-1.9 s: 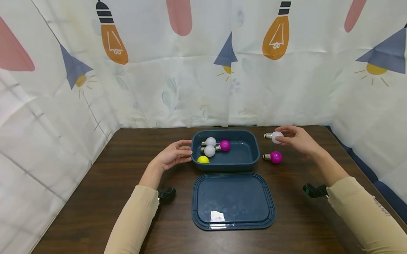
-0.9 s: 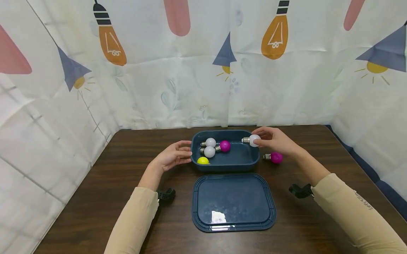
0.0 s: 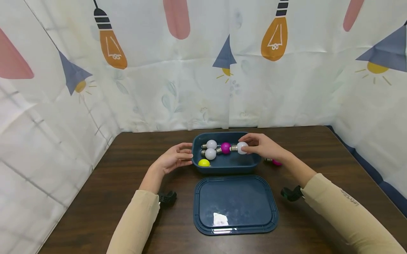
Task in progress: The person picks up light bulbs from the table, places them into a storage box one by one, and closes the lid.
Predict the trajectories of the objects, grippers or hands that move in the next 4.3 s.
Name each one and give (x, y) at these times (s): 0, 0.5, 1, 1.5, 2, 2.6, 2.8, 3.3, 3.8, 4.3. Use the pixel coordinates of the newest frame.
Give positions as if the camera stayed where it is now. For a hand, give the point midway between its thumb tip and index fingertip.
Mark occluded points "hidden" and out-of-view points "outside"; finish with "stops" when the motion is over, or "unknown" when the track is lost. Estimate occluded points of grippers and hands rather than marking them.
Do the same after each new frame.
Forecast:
white light bulb: (240, 148) (238, 149) (236, 150) (232, 151) (229, 151) (228, 149) (227, 149) (227, 151) (227, 155) (227, 155)
right hand: (235, 146) (232, 148) (231, 148) (225, 149) (223, 149) (222, 149) (221, 148) (221, 150) (222, 148) (242, 139)

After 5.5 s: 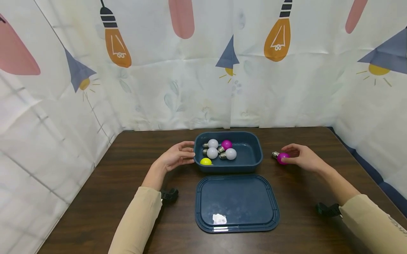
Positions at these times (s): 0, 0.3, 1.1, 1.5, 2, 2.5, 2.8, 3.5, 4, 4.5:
magenta light bulb: (281, 157) (282, 157) (277, 148) (275, 144) (269, 141) (259, 141) (251, 144) (235, 152) (232, 155) (228, 161)
right hand: (277, 155) (278, 156) (274, 147) (272, 143) (265, 140) (255, 140) (246, 144) (229, 152) stops

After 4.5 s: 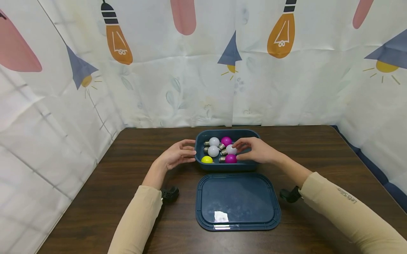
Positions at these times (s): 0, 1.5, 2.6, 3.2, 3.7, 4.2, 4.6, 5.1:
dark blue box lid: (238, 201) (238, 201) (238, 201) (238, 199) (236, 197) (244, 195) (244, 184) (240, 168)
left hand: (188, 148) (181, 165) (189, 187) (192, 188) (193, 184) (196, 183) (194, 174) (189, 162)
right hand: (230, 154) (276, 164) (270, 189) (268, 186) (272, 186) (280, 186) (282, 176) (276, 157)

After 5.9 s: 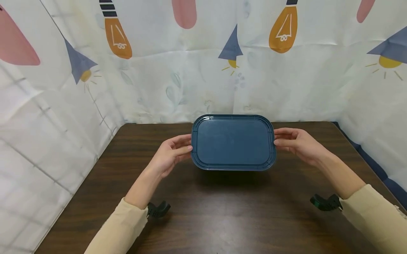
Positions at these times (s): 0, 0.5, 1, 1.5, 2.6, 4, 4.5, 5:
dark blue box lid: (233, 143) (232, 134) (232, 126) (233, 122) (236, 130) (233, 139) stops
left hand: (186, 142) (184, 134) (185, 128) (186, 125) (189, 133) (187, 138) (187, 133) (191, 133)
right hand: (270, 137) (268, 130) (269, 125) (270, 123) (267, 125) (266, 133) (264, 133) (261, 139)

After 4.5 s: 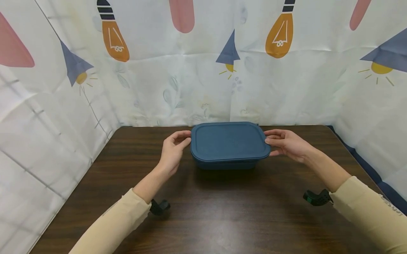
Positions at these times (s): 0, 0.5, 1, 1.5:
right hand: (261, 137) (258, 142) (256, 143) (253, 139)

